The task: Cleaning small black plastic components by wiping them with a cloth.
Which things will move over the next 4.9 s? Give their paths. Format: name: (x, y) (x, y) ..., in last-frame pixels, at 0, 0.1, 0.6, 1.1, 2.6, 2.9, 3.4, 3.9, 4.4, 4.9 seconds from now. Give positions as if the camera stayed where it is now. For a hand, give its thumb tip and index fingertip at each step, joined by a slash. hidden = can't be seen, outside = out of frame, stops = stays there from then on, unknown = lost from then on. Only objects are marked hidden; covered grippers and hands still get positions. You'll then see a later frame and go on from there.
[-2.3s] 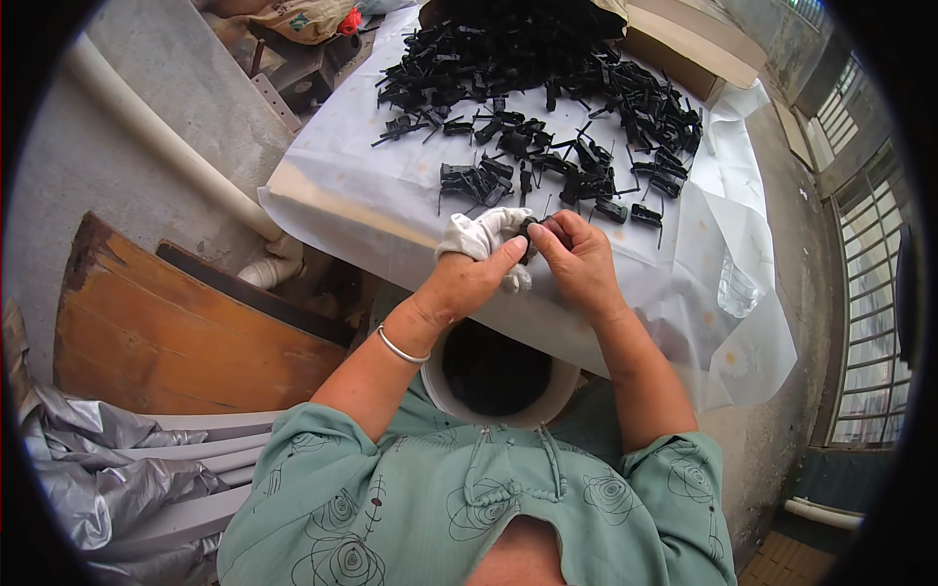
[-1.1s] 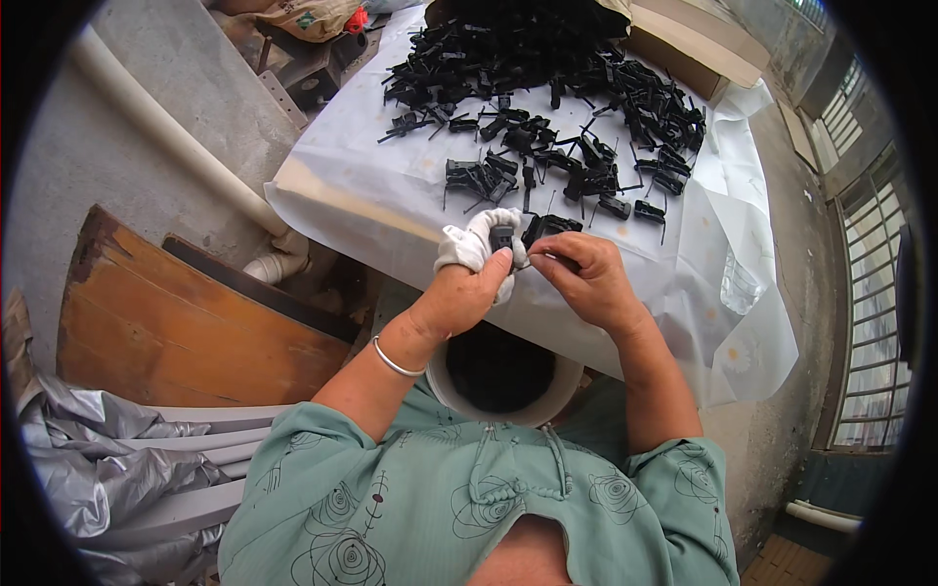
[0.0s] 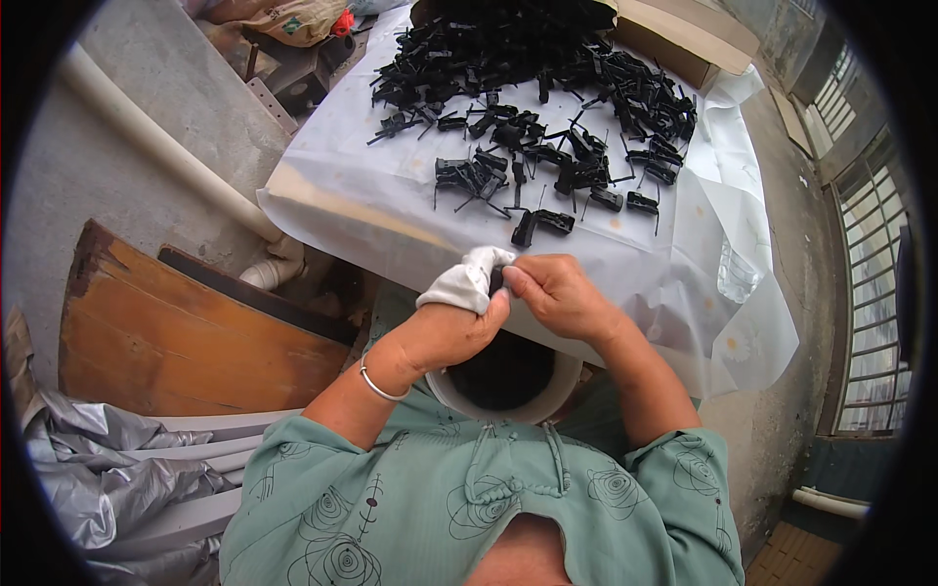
white cloth: (463, 283) (456, 279) (467, 240) (500, 225) (474, 248) (490, 261) (474, 236) (493, 251) (481, 278) (505, 237)
black plastic component: (498, 277) (487, 292) hidden hidden hidden hidden hidden hidden hidden hidden
black plastic component: (523, 229) (523, 229) (515, 237) hidden (524, 246) (535, 254) (510, 231) (528, 252) (521, 287) hidden
black plastic component: (554, 221) (554, 221) (554, 221) (554, 221) (554, 221) (554, 221) (554, 221) (554, 221) (554, 221) (551, 248)
left hand: (498, 290)/(503, 260) (496, 291)/(503, 256) (492, 246)/(516, 212) (525, 235)/(540, 221) (527, 262)/(530, 233) (532, 261)/(535, 230) (515, 242)/(517, 215) (529, 270)/(541, 244) (524, 295)/(530, 261) (541, 261)/(552, 230)
right hand: (512, 273)/(523, 285) (531, 247)/(531, 248) (543, 248)/(537, 237) (568, 248)/(563, 235) (544, 249)/(545, 268) (538, 250)/(536, 277) (538, 271)/(539, 258) (544, 252)/(549, 268) (540, 247)/(547, 257) (557, 262)/(559, 235)

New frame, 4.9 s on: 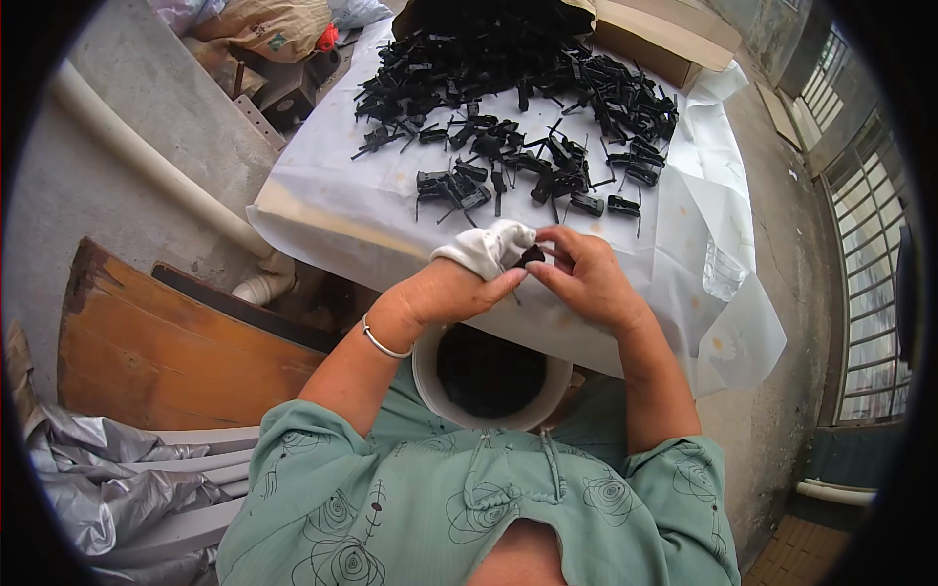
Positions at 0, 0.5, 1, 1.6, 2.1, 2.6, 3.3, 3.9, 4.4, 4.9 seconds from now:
white cloth: (485, 248) (473, 256) (464, 269) (453, 262) (432, 293) (428, 264) (440, 261) (435, 268) (445, 261) (448, 260)
black plastic component: (531, 256) (522, 251) (506, 257) (484, 260) (466, 297) hidden hidden hidden hidden hidden
black plastic component: (451, 190) (451, 190) (451, 190) (451, 190) (451, 190) (448, 239) (482, 246) (478, 252) stops
left hand: (521, 269)/(531, 238) (523, 269)/(528, 244) (505, 268)/(507, 235) (488, 273)/(501, 247) (476, 304)/(478, 265) (428, 228)/(447, 225) (483, 266)/(487, 240) (474, 265)/(476, 233) (476, 270)/(491, 244) (482, 268)/(494, 246)
right hand: (538, 269)/(539, 242) (534, 245)/(540, 258) (514, 255)/(515, 273) (499, 262)/(510, 268) (486, 260)/(500, 268) (477, 270)/(484, 260) (486, 252)/(493, 271) (483, 253)/(478, 274) (497, 264)/(505, 262) (490, 262)/(505, 274)

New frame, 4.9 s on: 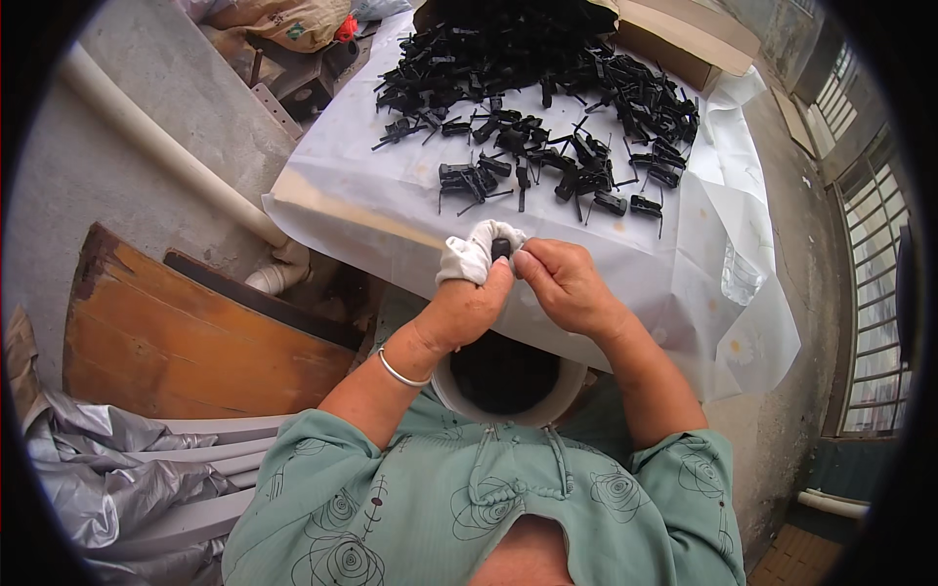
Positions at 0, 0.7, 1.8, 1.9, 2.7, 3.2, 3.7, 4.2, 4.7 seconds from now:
white cloth: (472, 253) (475, 277) (473, 236) (473, 235) (484, 254) (485, 259) (465, 228) (480, 242) (476, 262)
black plastic component: (487, 179) (487, 179) (516, 243) (516, 243) (521, 248) (525, 245) (493, 219) (509, 239) (504, 253)
left hand: (506, 262)/(518, 240) (507, 283)/(513, 256) (518, 238)/(516, 219) (520, 238)/(517, 218) (524, 254)/(527, 226) (520, 258)/(526, 227) (511, 232)/(512, 203) (512, 253)/(527, 231) (511, 270)/(514, 246)
right hand: (514, 256)/(528, 269) (512, 274)/(520, 291) (536, 248)/(541, 241) (534, 253)/(539, 247) (527, 244)/(523, 266) (529, 242)/(523, 271) (536, 263)/(541, 261) (535, 249)/(538, 268) (510, 261)/(517, 280)

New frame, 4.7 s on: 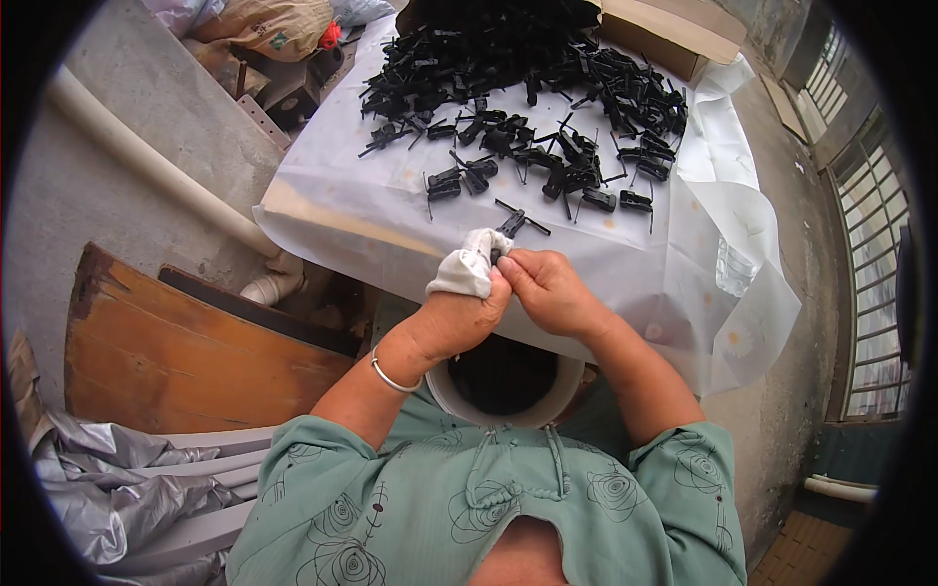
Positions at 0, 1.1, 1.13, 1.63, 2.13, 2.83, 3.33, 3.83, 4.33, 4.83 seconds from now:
white cloth: (467, 267) (470, 253) (470, 253) (470, 248) (469, 258) (462, 245) (494, 254) (487, 262) (469, 262) (484, 241)
black plastic component: (511, 224) (521, 247) (519, 247) (523, 248) (520, 251) (504, 238) (538, 261) (521, 254) hidden hidden
black plastic component: (554, 183) (554, 183) (554, 183) (554, 183) (554, 183) (554, 183) (554, 183) (554, 183) (541, 219) (526, 257)
black plastic component: (599, 199) (599, 199) (599, 199) (599, 199) (599, 199) (599, 199) (599, 199) (599, 199) (562, 215) (566, 210)
left hand: (503, 273)/(505, 249) (520, 263)/(523, 238) (518, 263)/(521, 238) (522, 261)/(523, 231) (519, 267)/(520, 238) (513, 249)/(505, 211) (529, 275)/(547, 244) (520, 271)/(528, 242) (508, 278)/(520, 263) (521, 249)/(536, 236)
right hand: (502, 264)/(509, 282) (529, 249)/(532, 269) (529, 251)/(532, 272) (531, 253)/(529, 276) (526, 252)/(523, 278) (534, 258)/(535, 254) (535, 254)/(550, 248) (524, 256)/(530, 273) (572, 230)/(579, 209) (543, 272)/(542, 241)

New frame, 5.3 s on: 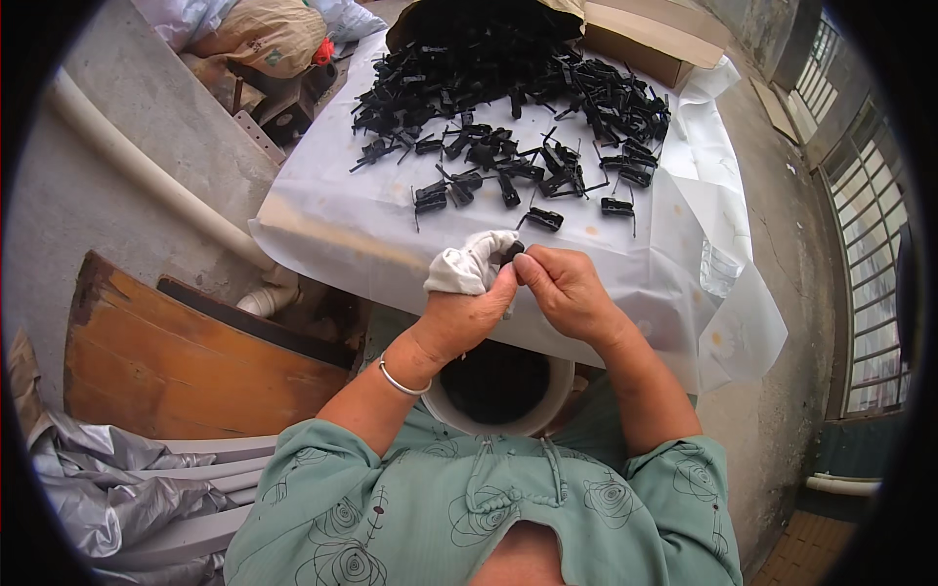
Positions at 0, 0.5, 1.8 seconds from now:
white cloth: (467, 264) (449, 251) (446, 272)
black plastic component: (511, 253) (484, 244) hidden
left hand: (515, 272)/(515, 249) (497, 253)/(491, 221) (489, 282)/(497, 263)
right hand: (522, 258)/(527, 277) (518, 256)/(520, 268) (556, 227)/(574, 214)

